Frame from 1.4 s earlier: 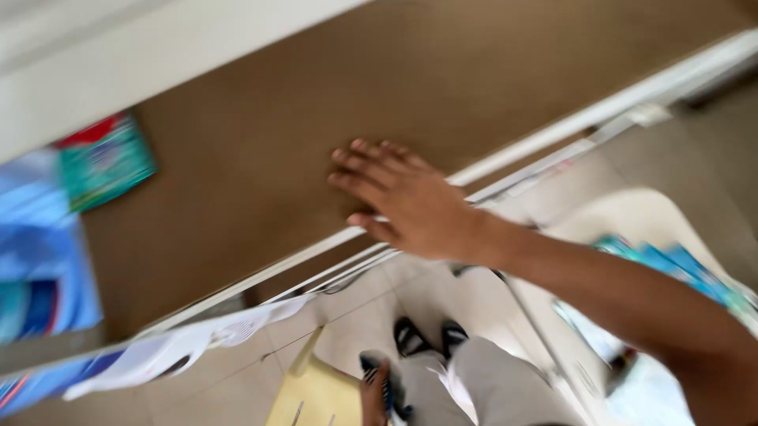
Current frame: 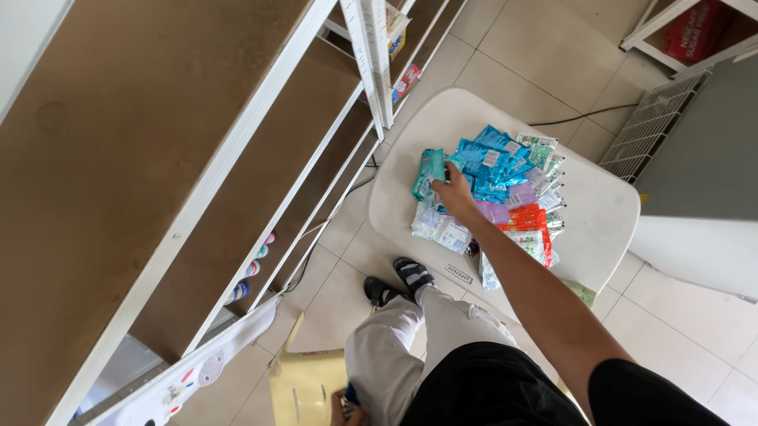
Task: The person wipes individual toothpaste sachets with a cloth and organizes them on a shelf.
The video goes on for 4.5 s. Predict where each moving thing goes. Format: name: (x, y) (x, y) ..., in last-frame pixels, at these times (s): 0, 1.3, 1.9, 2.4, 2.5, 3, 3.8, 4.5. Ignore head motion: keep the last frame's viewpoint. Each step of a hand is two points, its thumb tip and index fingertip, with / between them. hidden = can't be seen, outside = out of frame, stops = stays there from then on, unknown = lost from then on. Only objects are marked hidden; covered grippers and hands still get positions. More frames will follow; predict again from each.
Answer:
striped blue and white cloth: (349, 400) (240, 387) (203, 423) outside outside outside outside outside
teal Colgate toothpaste sachet: (431, 169) (248, 310) (249, 309) (321, 389) (242, 328) (291, 389) (215, 355) hidden
left hand: (359, 398)/(346, 385) (278, 389)/(237, 351) outside/(197, 382) outside/(184, 411) outside/(188, 410) outside/(161, 411) outside/(188, 414) outside/(165, 416)
right hand: (434, 185)/(436, 166) (306, 316)/(264, 322) (317, 313)/(292, 312) (319, 336)/(270, 346) (316, 326)/(276, 334) (287, 340)/(238, 346) (295, 335)/(242, 345) (282, 362)/(240, 350)

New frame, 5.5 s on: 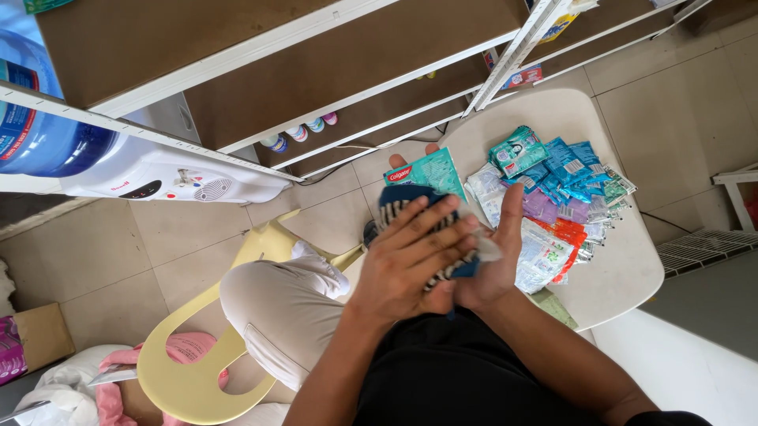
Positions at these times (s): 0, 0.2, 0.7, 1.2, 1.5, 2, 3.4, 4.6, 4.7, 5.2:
striped blue and white cloth: (429, 231) (425, 237) (427, 237) (418, 225) (412, 230) (430, 203) (443, 173) (434, 165) (429, 164) (400, 185)
teal Colgate toothpaste sachet: (434, 180) (434, 182) (439, 186) (458, 187) (462, 186) (486, 227) hidden (444, 245) (442, 244) (448, 241)
left hand: (452, 272)/(469, 243) (453, 278)/(469, 250) (450, 281)/(465, 251) (440, 269)/(454, 242) (434, 275)/(449, 245) (476, 209)/(455, 140) (492, 190)/(453, 117) (453, 148)/(432, 114) (448, 142)/(424, 115) (414, 166)/(403, 153)
right hand: (532, 180)/(430, 147) (532, 177)/(427, 147) (539, 173)/(432, 139) (555, 168)/(448, 128) (558, 163)/(446, 132) (546, 213)/(453, 174) (547, 198)/(465, 160) (481, 217)/(429, 180) (460, 237)/(425, 190) (474, 235)/(425, 184)

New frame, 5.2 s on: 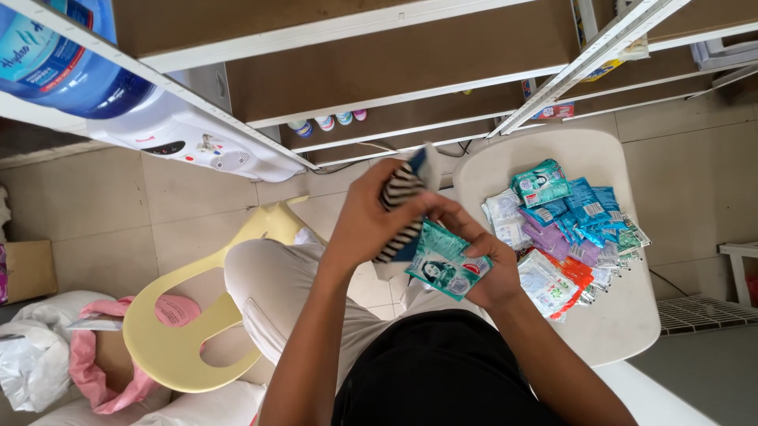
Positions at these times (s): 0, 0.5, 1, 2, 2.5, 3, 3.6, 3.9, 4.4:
striped blue and white cloth: (403, 204) (388, 217) (456, 246) (449, 237) (443, 228) (424, 217) (440, 224) (449, 223) (458, 239)
teal Colgate toothpaste sachet: (448, 260) (433, 204) (450, 191) (447, 180) (462, 169) (464, 168) (467, 168) (463, 172) (455, 178)
left hand: (418, 186)/(407, 173) (421, 211)/(405, 201) (486, 278)/(466, 214) (487, 264)/(464, 192) (482, 256)/(475, 187) (476, 247)/(472, 182) (483, 248)/(475, 182) (488, 248)/(476, 180) (475, 269)/(495, 217)
right hand: (474, 255)/(426, 204) (470, 204)/(474, 182) (525, 189)/(451, 154) (531, 192)/(455, 149) (534, 192)/(452, 145) (527, 202)/(453, 150) (541, 198)/(466, 141) (549, 193)/(467, 139) (549, 179)/(468, 129)

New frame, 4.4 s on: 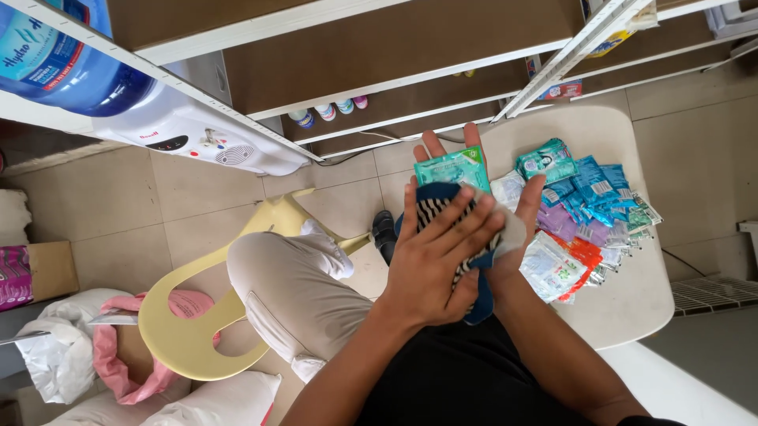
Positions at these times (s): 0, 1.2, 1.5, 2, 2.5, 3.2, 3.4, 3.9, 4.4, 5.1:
striped blue and white cloth: (459, 237) (428, 241) (428, 240) (428, 217) (445, 192) (468, 202) (447, 160) (457, 203) (431, 175) (405, 173)
teal Colgate toothpaste sachet: (455, 175) (469, 193) (470, 196) (472, 215) (467, 232) (461, 251) (460, 256) (452, 257) (446, 258) (455, 182)
left hand: (477, 268)/(497, 214) (449, 280)/(473, 233) (448, 276)/(469, 229) (459, 247)/(445, 181) (504, 215)/(481, 138) (503, 207)/(483, 142) (474, 155)/(454, 106) (494, 220)/(463, 162) (451, 160)/(434, 124) (423, 155)/(416, 143)
right hand: (551, 174)/(467, 124) (554, 159)/(456, 124) (557, 161)/(459, 125) (541, 200)/(450, 142) (517, 204)/(463, 164) (546, 187)/(467, 151) (533, 191)/(443, 158) (528, 183)/(445, 156) (463, 232)/(423, 208) (475, 184)/(436, 133)

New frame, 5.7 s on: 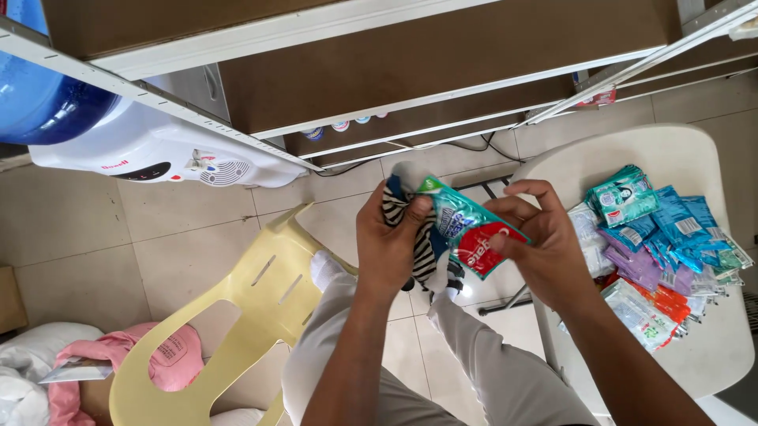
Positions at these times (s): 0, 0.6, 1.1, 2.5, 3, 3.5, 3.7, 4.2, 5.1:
striped blue and white cloth: (412, 231) (417, 227) (399, 238) hidden hidden (473, 256) (452, 252) (457, 270) (461, 234)
teal Colgate toothpaste sachet: (469, 227) (476, 204) (446, 181) outside outside outside hidden hidden hidden
teal Colgate toothpaste sachet: (623, 196) (623, 196) (623, 196) (623, 196) (623, 196) (623, 196) (623, 196) (673, 193) (626, 202)
left hand: (429, 197)/(426, 196) (435, 204)/(419, 201) (397, 199)/(393, 203) unknown
right hand: (490, 241)/(501, 200) (480, 221)/(489, 194) (437, 216)/(463, 185) outside outside outside (325, 48)/(309, 4) (619, 212)/(632, 199) (619, 216)/(626, 198)

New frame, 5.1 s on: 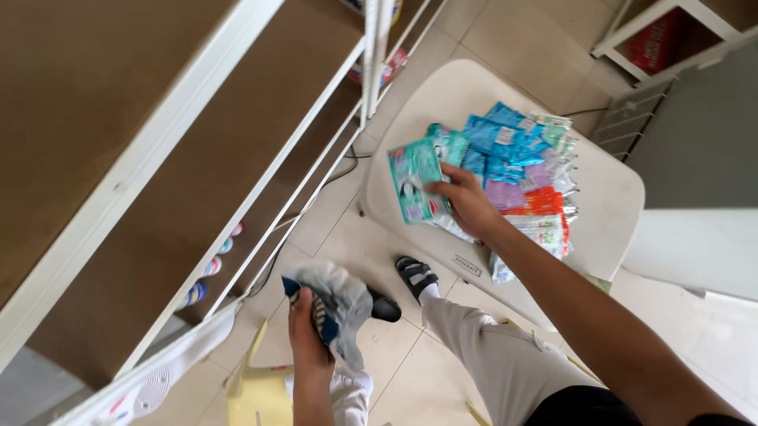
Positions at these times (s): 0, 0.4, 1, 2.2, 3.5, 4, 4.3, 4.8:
striped blue and white cloth: (329, 310) (279, 322) outside outside outside outside outside outside
teal Colgate toothpaste sachet: (418, 181) (313, 282) (271, 336) outside (158, 401) outside outside outside
left hand: (318, 296)/(316, 289) (259, 318)/(248, 301) (260, 425)/(184, 390) outside outside outside outside outside
right hand: (426, 192)/(420, 172) (333, 280)/(310, 270) (308, 297)/(252, 332) (271, 391)/(203, 364) (273, 380)/(194, 374) (257, 396)/(200, 377) outside/(137, 419) (259, 355)/outside

